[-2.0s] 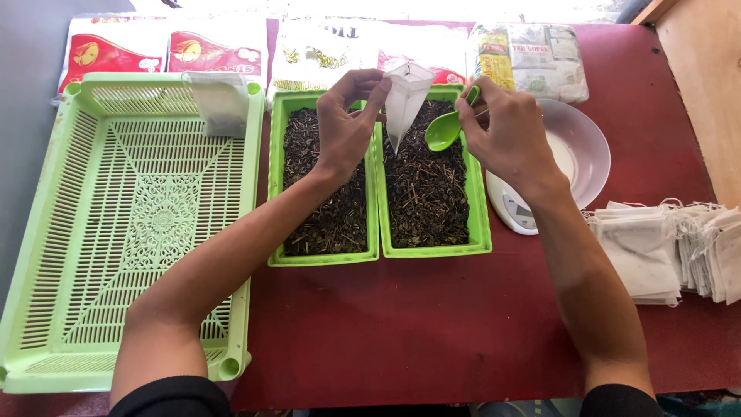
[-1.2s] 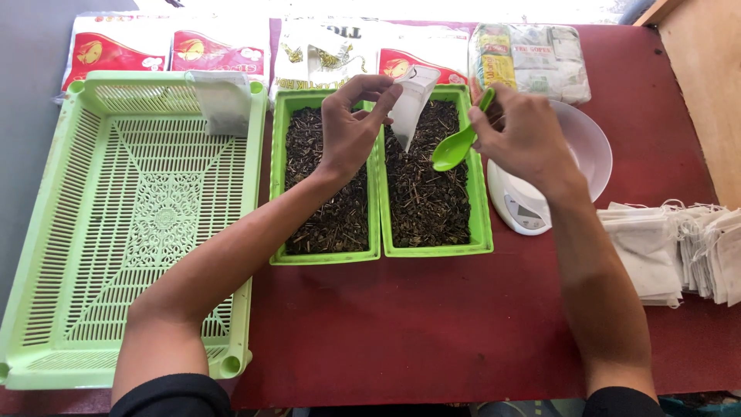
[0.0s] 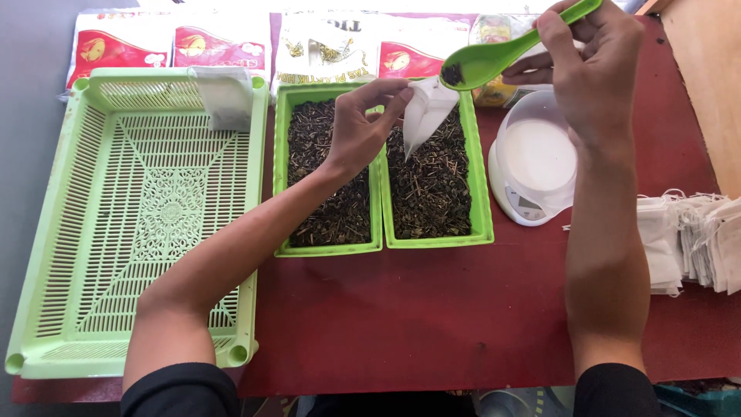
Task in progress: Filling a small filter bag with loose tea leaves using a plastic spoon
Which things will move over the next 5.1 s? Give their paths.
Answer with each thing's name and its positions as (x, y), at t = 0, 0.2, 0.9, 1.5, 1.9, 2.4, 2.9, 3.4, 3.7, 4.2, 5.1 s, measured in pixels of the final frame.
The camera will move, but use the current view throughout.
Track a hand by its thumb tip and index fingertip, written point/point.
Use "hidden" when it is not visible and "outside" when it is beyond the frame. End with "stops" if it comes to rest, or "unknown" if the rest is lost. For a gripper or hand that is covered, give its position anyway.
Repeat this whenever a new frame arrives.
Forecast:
white filter bag: (426, 111) (426, 114) (407, 98) (414, 116) (428, 103) (432, 75) (442, 63) (434, 67) stops
green plastic spoon: (509, 52) (499, 49) (475, 116) (449, 151) stops
left hand: (409, 98)/(412, 85) (410, 98)/(413, 84) (393, 81)/(397, 75) (409, 92)/(418, 89) (395, 85)/(422, 87) (426, 121)/(427, 101) (425, 114)/(426, 104) (425, 116)/(424, 93) (420, 109)/(423, 94) (427, 110)/(422, 98) (420, 109)/(419, 91)
right hand: (542, 14)/(544, 23) (526, 27)/(529, 32) (482, 95)/(486, 65) (447, 113)/(446, 97) (448, 99)/(447, 97) (433, 124)/(442, 100) (434, 115)/(436, 96) (439, 99)/(434, 93) (437, 103)/(434, 85) (426, 114)/(425, 92) (432, 110)/(431, 83)

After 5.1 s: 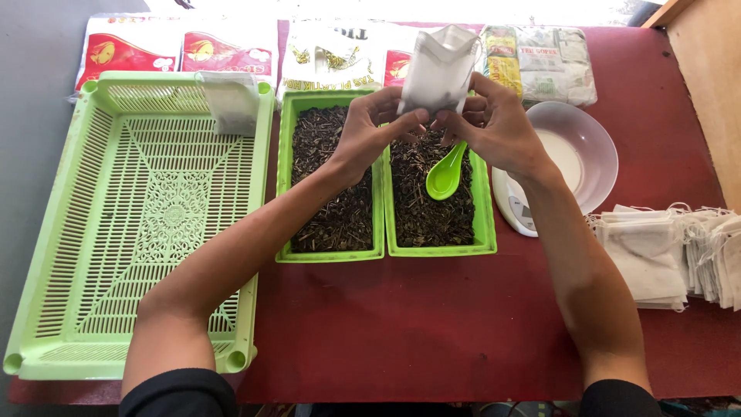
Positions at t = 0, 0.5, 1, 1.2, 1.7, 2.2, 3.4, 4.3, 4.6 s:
white filter bag: (439, 73) (441, 85) (440, 83) (437, 81) (444, 82) (450, 86) (449, 99) (423, 113) (436, 119)
left hand: (426, 118)/(425, 100) (433, 118)/(429, 102) (437, 127)/(432, 111) (433, 124)/(430, 111) (433, 121)/(429, 112) (433, 119)/(426, 100) (423, 112)/(406, 88) (423, 112)/(419, 102) (427, 117)/(422, 107)
right hand: (437, 119)/(437, 92) (432, 108)/(435, 95) (435, 113)/(437, 101) (430, 125)/(436, 104) (436, 119)/(440, 98) (445, 106)/(449, 95) (457, 99)/(461, 93) (441, 115)/(434, 101) (446, 109)/(454, 101)

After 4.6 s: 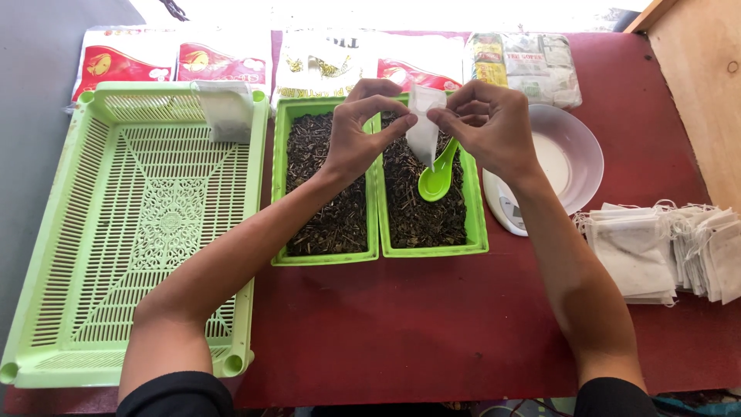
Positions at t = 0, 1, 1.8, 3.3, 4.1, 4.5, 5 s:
white filter bag: (425, 123) (410, 113) (405, 113) (394, 104) stops
green plastic spoon: (443, 162) (443, 162) (453, 179) (444, 147) (434, 140) (457, 192) (445, 157)
left hand: (416, 121)/(411, 112) (404, 105)/(403, 96) (394, 96)/(392, 94) (384, 92)/(377, 88) stops
right hand: (434, 113)/(441, 105) (464, 114)/(453, 88) (459, 183)/(449, 170) (448, 132)/(450, 144) (437, 126)/(436, 138) (458, 174)/(463, 186) (444, 139)/(449, 154)

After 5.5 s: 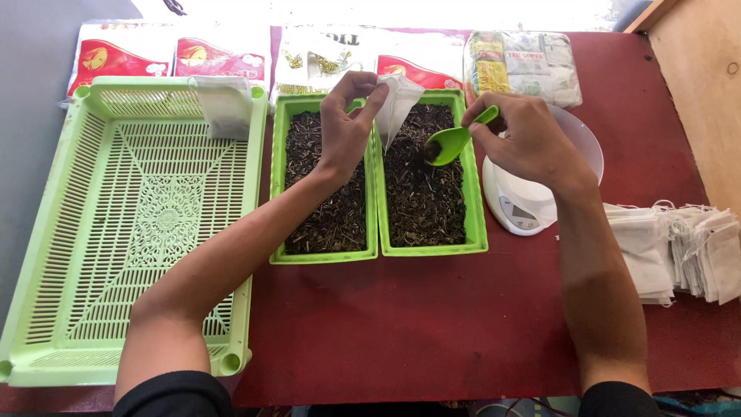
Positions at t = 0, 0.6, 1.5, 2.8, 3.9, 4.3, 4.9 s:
white filter bag: (396, 105) (396, 110) (419, 126) (410, 111) (412, 113) (417, 129) (416, 126)
green plastic spoon: (461, 134) (465, 124) (506, 86) (474, 128) (468, 121) (500, 90) (465, 83)
left hand: (386, 89)/(381, 85) (389, 91)/(384, 89) (411, 116)/(409, 101) (398, 94)/(401, 83) (401, 94)/(404, 85) (408, 112)/(411, 100) (404, 102)/(409, 94)
right hand: (476, 128)/(467, 127) (478, 114)/(469, 116) (531, 77)/(513, 76) (487, 117)/(487, 114) (482, 110)/(474, 110) (526, 77)/(509, 84) (479, 88)/(476, 80)

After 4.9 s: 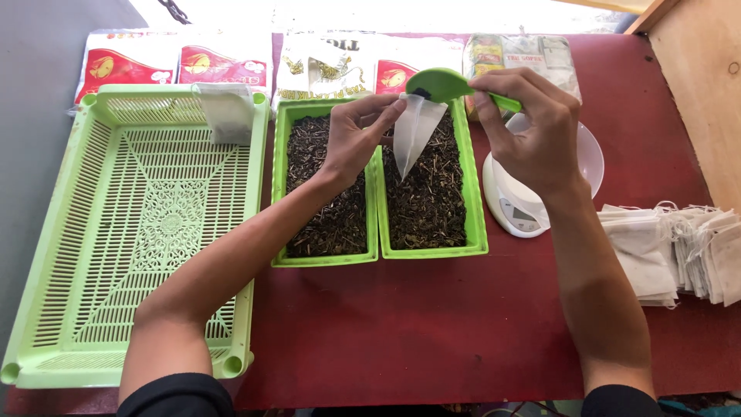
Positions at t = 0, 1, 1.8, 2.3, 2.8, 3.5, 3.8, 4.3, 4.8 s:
white filter bag: (415, 130) (400, 115) (406, 123) (414, 126) (396, 115) (397, 121) (398, 123) (401, 129) (401, 133)
green plastic spoon: (461, 88) (471, 129) (482, 109) (468, 93) (482, 111) (456, 132) (456, 132) (455, 133) (441, 143)
left hand: (402, 107)/(407, 98) (386, 96)/(388, 86) (400, 108)/(400, 93) (400, 109)/(405, 99) (380, 95)/(387, 90) (378, 95)/(387, 92) (381, 97)/(389, 93) (386, 98)/(398, 98) (396, 104)/(412, 104)
right hand: (475, 92)/(472, 85) (483, 115)/(482, 116) (498, 92)/(496, 96) (476, 103)/(473, 95) (490, 103)/(497, 98) (452, 129)/(470, 93) (465, 122)/(478, 88) (462, 120)/(474, 103) (413, 143)/(416, 140)

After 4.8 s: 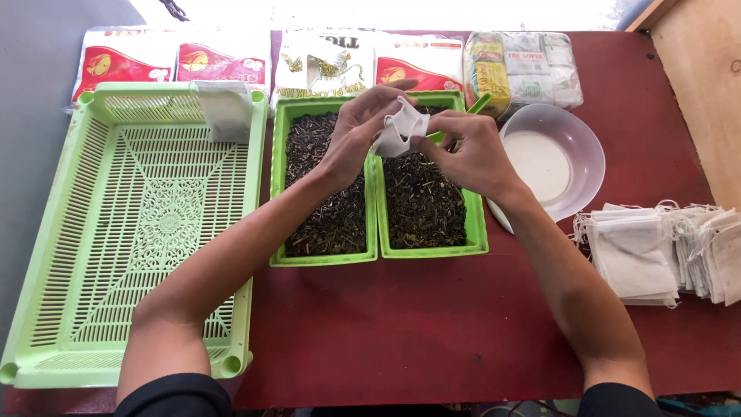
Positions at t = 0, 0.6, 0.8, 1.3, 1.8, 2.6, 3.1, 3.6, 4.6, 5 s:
white filter bag: (401, 130) (422, 83) (424, 85) (417, 86) (427, 86) (422, 83) (422, 88) (428, 103) (427, 106) (421, 114)
left hand: (396, 100)/(412, 100) (420, 123)/(422, 114) (422, 131)/(422, 112) (422, 124)/(419, 111) (424, 125)/(419, 110) (418, 120)/(413, 106) (416, 114)/(417, 105) (412, 112)/(413, 104) (414, 115)/(415, 111) (416, 123)/(416, 113)
right hand: (413, 140)/(416, 138) (425, 122)/(427, 111) (424, 122)/(431, 111) (428, 116)/(431, 108) (429, 115)/(433, 103) (430, 120)/(431, 105) (428, 119)/(426, 104) (427, 114)/(425, 110) (431, 112)/(432, 95) (420, 122)/(431, 112)

